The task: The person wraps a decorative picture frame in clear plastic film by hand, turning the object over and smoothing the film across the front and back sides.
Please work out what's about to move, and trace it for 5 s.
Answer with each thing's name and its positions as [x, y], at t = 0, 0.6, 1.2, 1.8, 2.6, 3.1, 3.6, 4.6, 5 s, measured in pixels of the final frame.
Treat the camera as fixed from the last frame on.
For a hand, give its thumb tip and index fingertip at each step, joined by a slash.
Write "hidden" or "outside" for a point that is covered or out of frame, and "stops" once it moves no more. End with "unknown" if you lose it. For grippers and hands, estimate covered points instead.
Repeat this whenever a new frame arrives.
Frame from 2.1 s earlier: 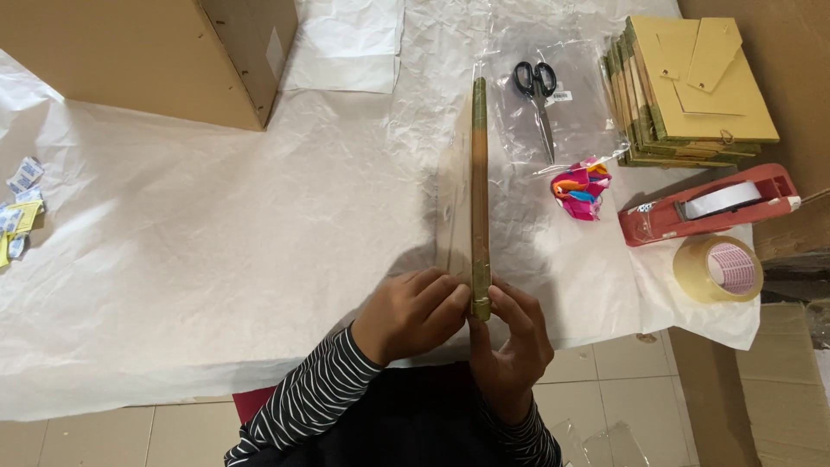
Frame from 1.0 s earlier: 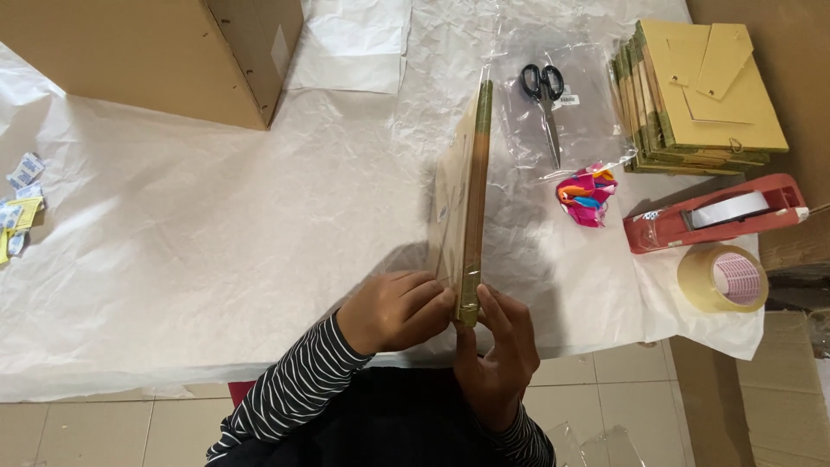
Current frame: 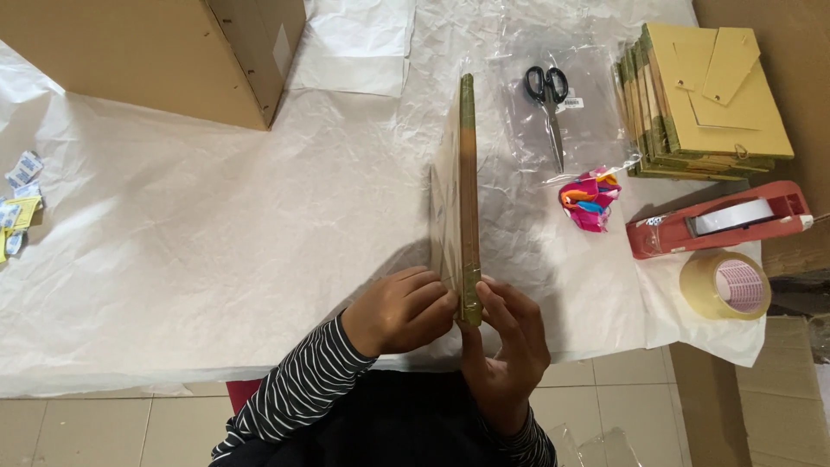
plastic-wrapped picture frame: [463, 198] [467, 195] [451, 185] [443, 185] [474, 218] [470, 232] [445, 239] [427, 244] [427, 245]
left hand: [458, 303]/[455, 300] [463, 292]/[454, 287] [433, 280]/[429, 281] [429, 284]/[417, 297] [452, 296]/[440, 300] [423, 323]/[418, 280] [414, 333]/[408, 299] [393, 326]/[389, 316] [401, 336]/[396, 318]
right hand: [466, 308]/[480, 289] [464, 306]/[485, 294] [434, 309]/[442, 282] [434, 311]/[442, 282] [487, 295]/[494, 273] [509, 294]/[522, 274] [472, 310]/[484, 276] [427, 322]/[431, 299] [426, 312]/[422, 297]

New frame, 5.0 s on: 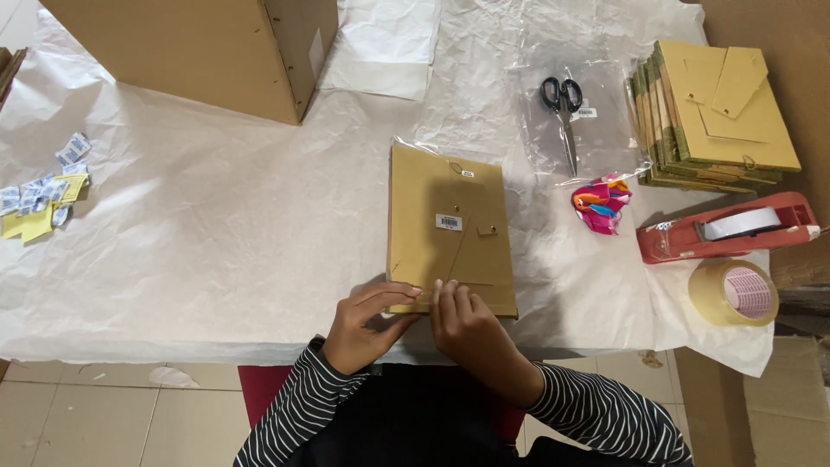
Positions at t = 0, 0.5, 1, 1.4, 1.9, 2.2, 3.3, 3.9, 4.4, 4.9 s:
plastic-wrapped picture frame: [449, 233] [450, 232] [457, 237] [467, 239] [466, 242] [466, 239] [457, 226] [467, 206] [507, 202] [512, 201]
left hand: [421, 317]/[418, 298] [422, 309]/[416, 298] [438, 320]/[437, 282] [443, 320]/[442, 285] [443, 322]/[437, 290] [432, 321]/[430, 286] [442, 312]/[433, 298] [469, 308]/[463, 273] [498, 302]/[503, 299] [506, 304]/[507, 300]
right hand: [444, 298]/[440, 284] [441, 300]/[447, 289] [447, 309]/[459, 309] [457, 318]/[464, 318] [452, 314]/[461, 317] [438, 306]/[448, 307] [441, 317]/[449, 310] [471, 295]/[481, 296] [509, 298]/[513, 300] [511, 297]/[523, 295]

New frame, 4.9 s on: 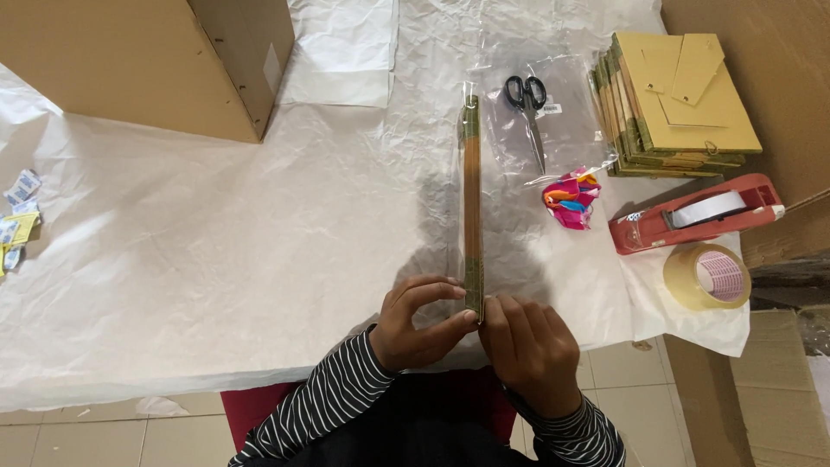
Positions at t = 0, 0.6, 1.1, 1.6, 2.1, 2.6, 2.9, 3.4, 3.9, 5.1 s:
plastic-wrapped picture frame: [472, 209] [497, 206] [503, 208] [502, 218] [504, 217] [503, 222] [501, 219] [426, 237] [400, 245] [392, 253]
left hand: [474, 314]/[474, 311] [481, 319]/[482, 315] [483, 323]/[487, 302] [499, 331]/[515, 286] [506, 345]/[525, 278] [520, 339]/[530, 292] [523, 337]/[530, 297] [439, 310]/[437, 307] [430, 361]/[417, 326] [418, 366]/[404, 341]
right hand: [477, 307]/[490, 304] [486, 315]/[497, 312] [509, 307]/[510, 300] [503, 323]/[515, 309] [507, 331]/[521, 313] [517, 325]/[527, 312] [514, 333]/[527, 316] [461, 324]/[466, 322] [448, 334]/[455, 331] [443, 340]/[452, 330]

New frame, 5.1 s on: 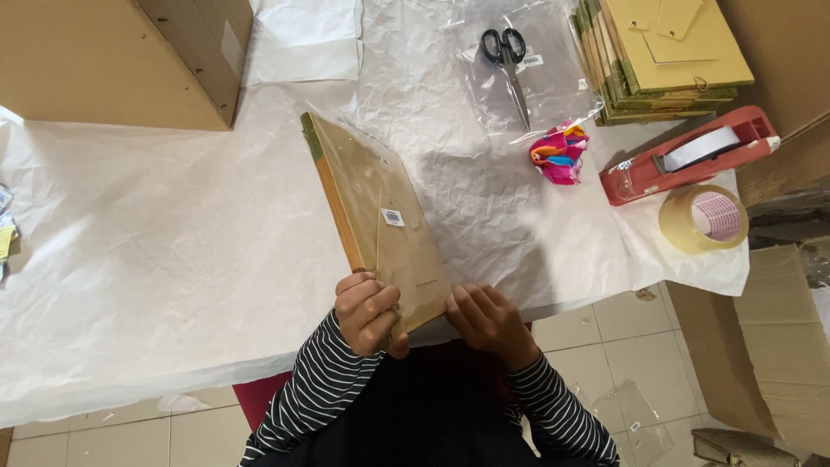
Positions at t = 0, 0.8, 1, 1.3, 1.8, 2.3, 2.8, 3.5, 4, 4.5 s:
plastic-wrapped picture frame: [377, 228] [382, 216] [383, 214] [379, 213] [355, 224] [344, 229] [346, 227] [328, 227] [320, 210] [303, 219]
left hand: [414, 338]/[398, 315] [406, 324]/[397, 294] [414, 316]/[404, 301] [399, 314]/[392, 305] [302, 327]/[328, 316] [251, 312]/[269, 302] [295, 314]/[291, 316] [390, 315]/[386, 310] [359, 328]/[337, 336] [348, 334]/[322, 345]
right hand: [439, 310]/[448, 299] [434, 296]/[432, 287] [436, 290]/[433, 284] [433, 288]/[428, 279] [416, 304]/[412, 303] [431, 297]/[440, 262] [426, 286]/[437, 263] [393, 316]/[418, 317] [361, 320]/[360, 304] [335, 330]/[342, 325]

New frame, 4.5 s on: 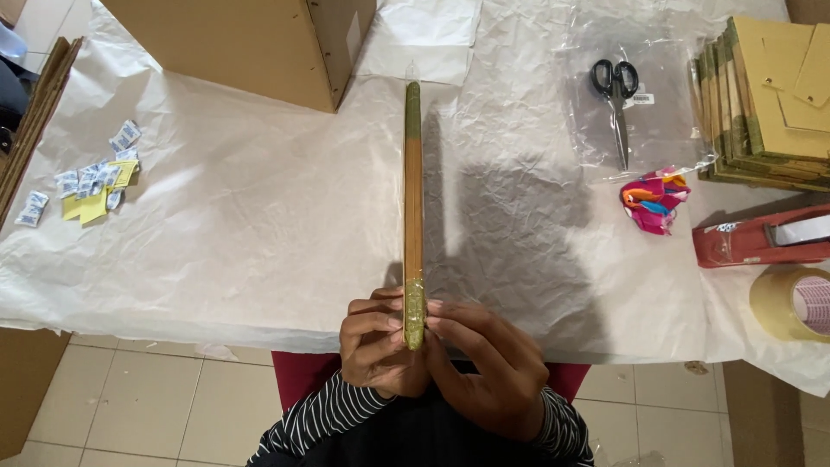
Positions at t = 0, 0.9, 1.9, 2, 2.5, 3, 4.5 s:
left hand: [426, 334]/[402, 339] [421, 339]/[418, 301] [435, 349]/[442, 303] [429, 348]/[437, 302] [433, 342]/[438, 305] [434, 346]/[444, 305] [399, 340]/[406, 301]
right hand: [423, 328]/[432, 325] [421, 327]/[455, 351] [433, 333]/[448, 325] [450, 341]/[460, 351] [438, 325]/[448, 330] [433, 325]/[465, 361] [409, 321]/[425, 332]

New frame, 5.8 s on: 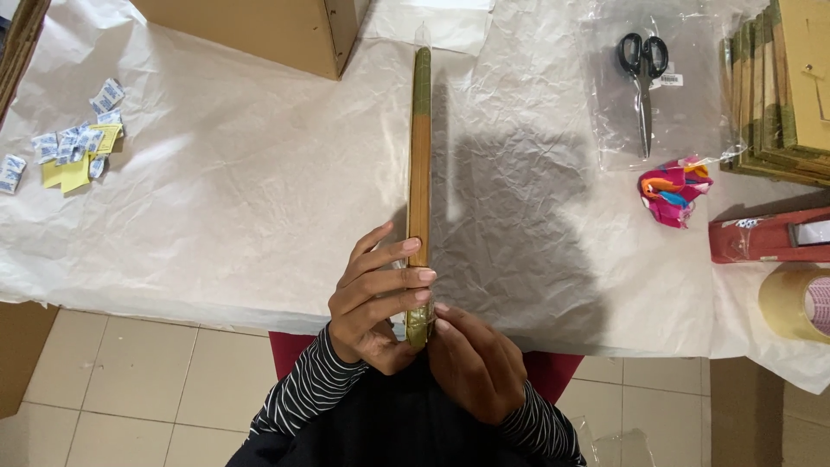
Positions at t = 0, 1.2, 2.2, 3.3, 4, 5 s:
plastic-wrapped picture frame: [419, 197] [428, 198] [438, 200] stops
left hand: [427, 324]/[425, 298] [437, 326]/[436, 298] [452, 336]/[453, 303] [460, 331]/[464, 298] [458, 338]/[469, 296] [466, 336]/[471, 298]
right hand: [430, 322]/[441, 324] [438, 324]/[460, 362] [448, 319]/[473, 374] [452, 325]/[484, 371] [459, 321]/[503, 374] [455, 327]/[473, 317]

